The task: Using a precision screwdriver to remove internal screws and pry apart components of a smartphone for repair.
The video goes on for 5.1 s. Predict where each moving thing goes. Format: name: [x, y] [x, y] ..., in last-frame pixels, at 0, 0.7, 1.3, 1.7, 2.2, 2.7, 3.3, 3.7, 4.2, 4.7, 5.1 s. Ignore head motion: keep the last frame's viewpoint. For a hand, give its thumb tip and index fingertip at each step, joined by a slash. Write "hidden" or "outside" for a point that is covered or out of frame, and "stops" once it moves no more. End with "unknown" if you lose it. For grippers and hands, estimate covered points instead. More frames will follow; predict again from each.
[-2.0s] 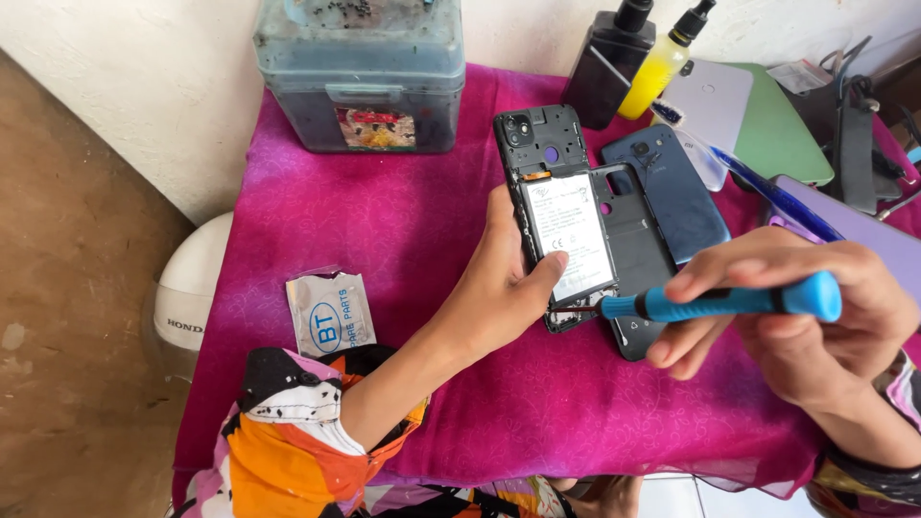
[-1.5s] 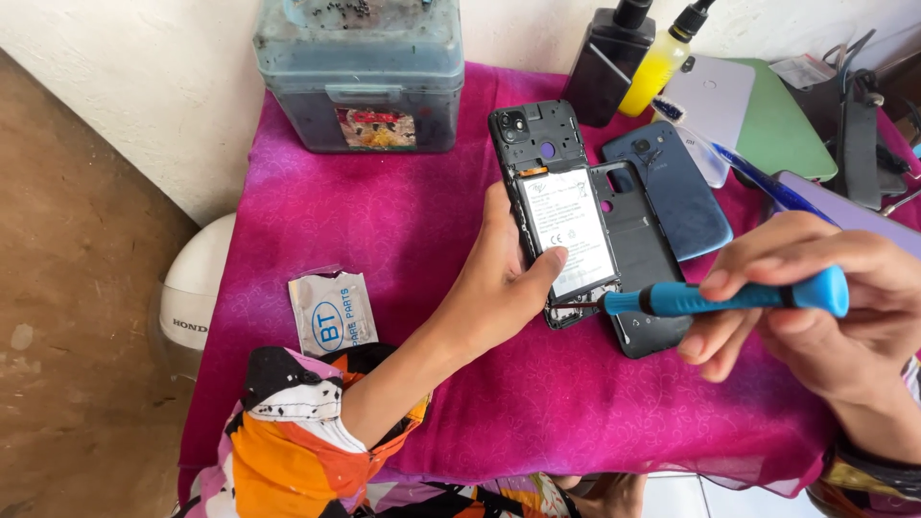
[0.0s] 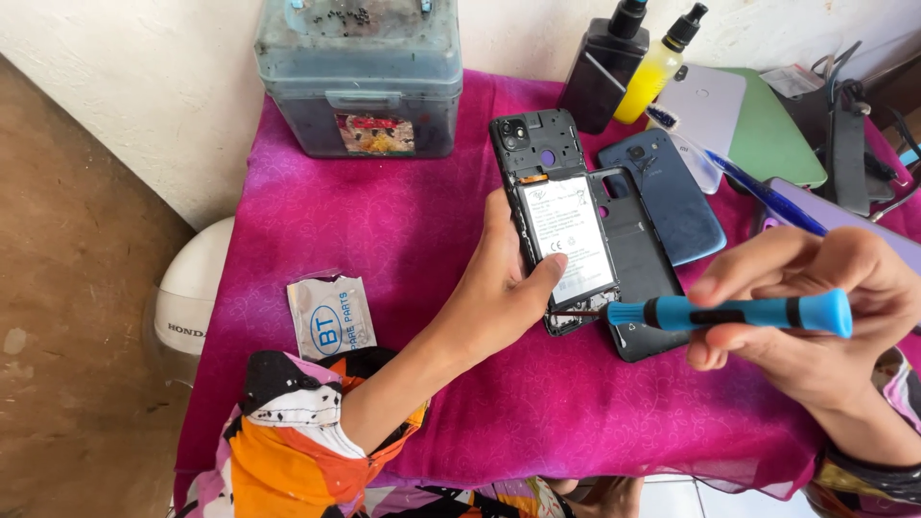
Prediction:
blue precision screwdriver: [696, 312] [691, 302] [689, 307] [688, 299] [689, 320] [683, 299] [695, 312] [689, 308] [682, 327] [680, 330] [683, 315]
right hand: [725, 336]/[812, 308] [776, 324]/[739, 250] [736, 328]/[731, 292] [755, 306]/[737, 283] [693, 358]/[758, 305] [736, 306]/[695, 287] [694, 324]/[762, 296] [767, 320]/[771, 286] [712, 347]/[743, 320] [685, 351]/[746, 321] [760, 335]/[716, 289]

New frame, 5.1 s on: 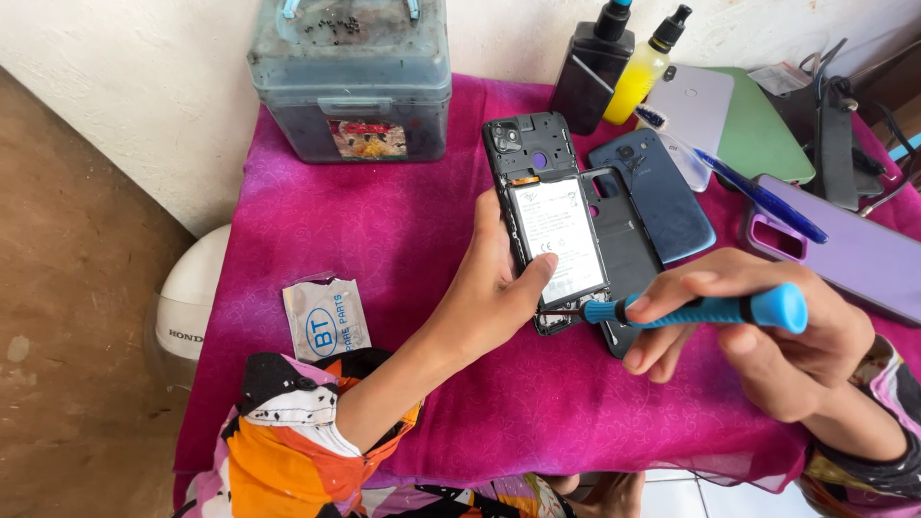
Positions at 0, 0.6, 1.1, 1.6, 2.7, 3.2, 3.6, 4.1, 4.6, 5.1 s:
opened black smartphone with white battery: [545, 222] [544, 219] [547, 221] [543, 221] [534, 226] [536, 227] [551, 233] [571, 232] stops
blue precision screwdriver: [666, 311] [660, 325] [661, 319] [665, 293] outside outside [644, 99] [679, 199] [666, 206] [662, 211]
left hand: [552, 257]/[531, 187] [548, 256]/[527, 187] [549, 258]/[529, 187] [541, 256]/[527, 195] [532, 252]/[516, 204] [530, 254]/[514, 198] [558, 312]/[541, 201] [576, 318]/[564, 203] [575, 319]/[563, 201] [574, 318]/[559, 196]
right hand: [740, 329]/[697, 285] [679, 346]/[685, 323] [666, 348]/[690, 314] [659, 316]/[720, 282] outside outside [702, 29]/[680, 54] [743, 156]/[723, 149] [722, 163]/[704, 161] [717, 168]/[701, 164]

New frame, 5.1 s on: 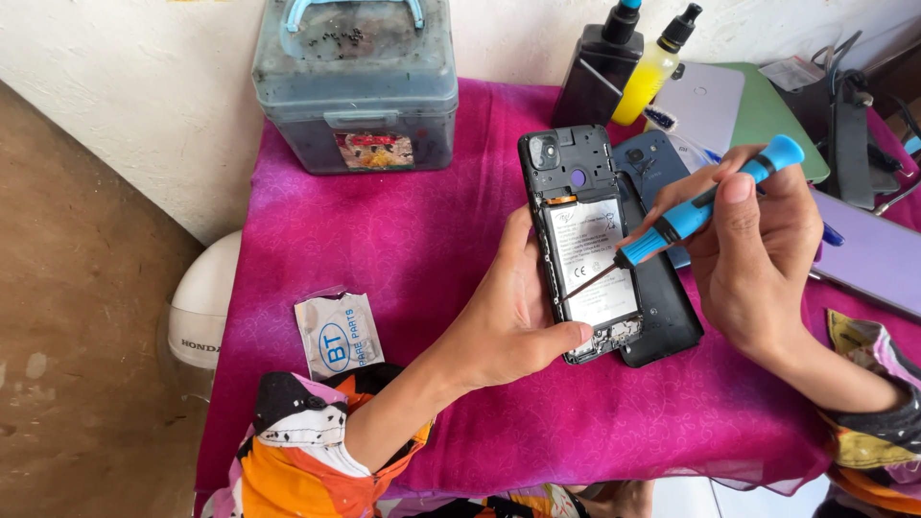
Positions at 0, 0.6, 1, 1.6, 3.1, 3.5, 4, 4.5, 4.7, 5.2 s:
opened black smartphone with white battery: [581, 242] [581, 242] [582, 242] [582, 241] [576, 246] [562, 246] [550, 292] [555, 310] stops
blue precision screwdriver: [679, 223] [680, 221] [679, 221] [684, 220] [681, 221] [648, 222] [614, 237] [630, 232] [658, 221] [686, 217]
tiny black screw: hidden hidden hidden hidden hidden [574, 303] [549, 308] [558, 307] [570, 296] [570, 297]
left hand: [590, 332]/[572, 207] [590, 333]/[570, 208] [593, 333]/[574, 209] [593, 331]/[572, 206] [581, 328]/[568, 216] [573, 341]/[555, 201] [570, 371]/[515, 220] [577, 378]/[520, 263] [549, 297]/[563, 280] [562, 308]/[576, 301]
right hand: [737, 181]/[718, 174] [740, 177]/[719, 170] [736, 180]/[717, 171] [741, 180]/[724, 170] [741, 175]/[719, 172] [694, 161]/[668, 178] [651, 182]/[626, 202] [673, 176]/[653, 191] [721, 159]/[692, 171] [764, 166]/[732, 164]

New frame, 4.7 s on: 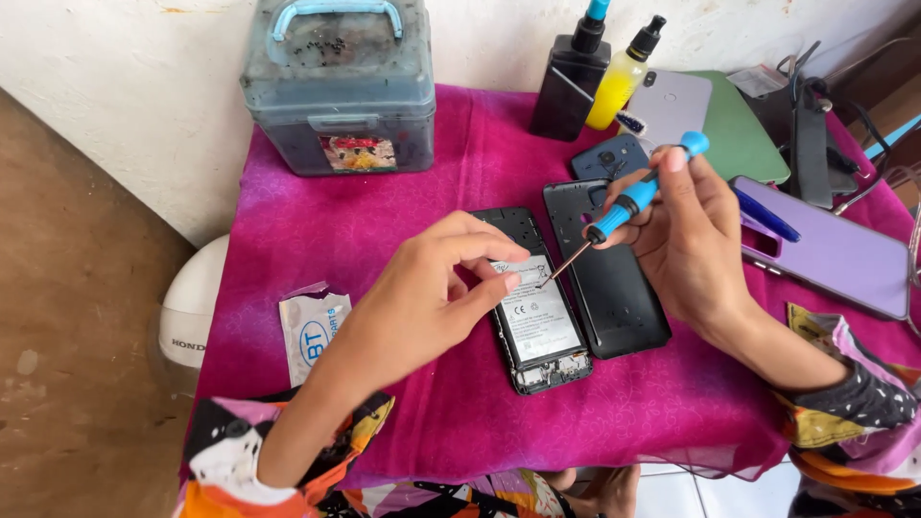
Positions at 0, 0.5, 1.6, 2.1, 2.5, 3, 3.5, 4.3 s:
opened black smartphone with white battery: [528, 298] [528, 298] [528, 298] [528, 298] [528, 298] [526, 297] [486, 265] [490, 238]
blue precision screwdriver: [619, 214] [641, 209] [641, 226] [645, 229] [656, 219] [623, 217] [620, 221] [634, 248]
tiny black screw: [538, 286] [534, 284] [524, 296] [523, 294] [531, 284] [523, 291] [527, 302] [518, 315]
left hand: [513, 284]/[527, 268] [525, 293]/[539, 289] [530, 309]/[530, 306] [530, 309]/[530, 303] [464, 247]/[449, 256] [489, 250]/[477, 264] [435, 227]/[438, 206] [492, 233]/[492, 211]
right hand: [672, 156]/[648, 168] [706, 162]/[680, 160] [705, 192]/[685, 175] [710, 203]/[694, 188] [722, 187]/[703, 170] [680, 171]/[665, 177] [676, 169]/[654, 176] [694, 220]/[676, 205]

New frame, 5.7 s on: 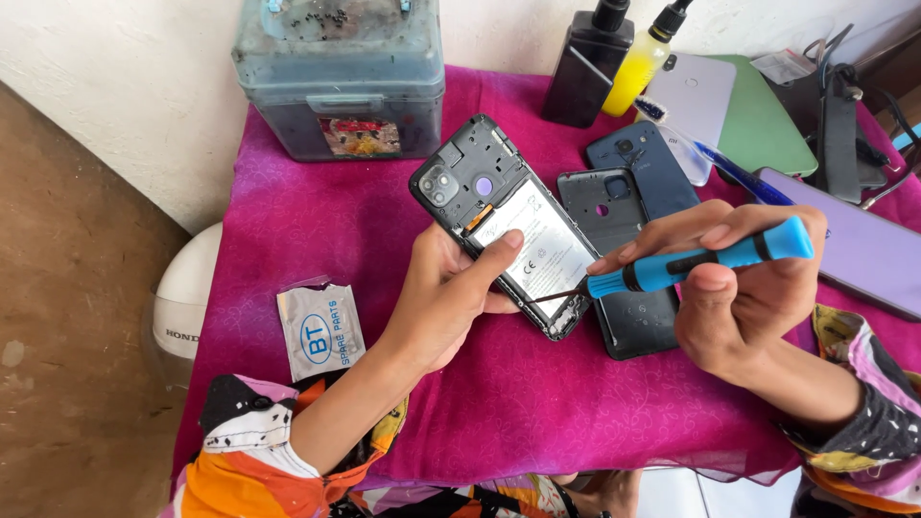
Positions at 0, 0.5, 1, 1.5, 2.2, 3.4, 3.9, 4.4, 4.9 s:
blue precision screwdriver: [662, 270] [658, 274] [656, 283] [652, 288] [641, 281] [644, 263] [642, 281] [642, 286] [646, 296]
right hand: [716, 270]/[723, 239] [706, 272]/[714, 244] [704, 286]/[719, 257] [697, 303]/[708, 270] [658, 296]/[733, 273] [678, 277]/[717, 230] [672, 304]/[729, 257] [682, 333]/[704, 265] [671, 324]/[708, 282]

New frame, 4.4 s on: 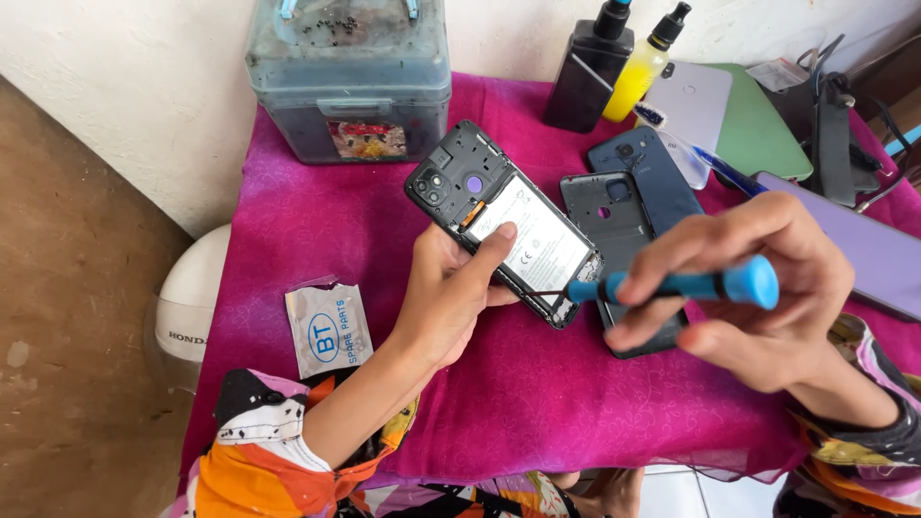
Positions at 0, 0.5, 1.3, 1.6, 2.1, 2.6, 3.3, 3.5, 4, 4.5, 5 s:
right hand: [683, 332]/[704, 267] [672, 324]/[708, 283] [688, 302]/[679, 277] [727, 336]/[719, 175] [728, 335]/[697, 200] [723, 312]/[691, 213] [671, 332]/[705, 296] [697, 355]/[684, 241] [664, 325]/[663, 299] [645, 335]/[668, 298] [632, 341]/[682, 299]

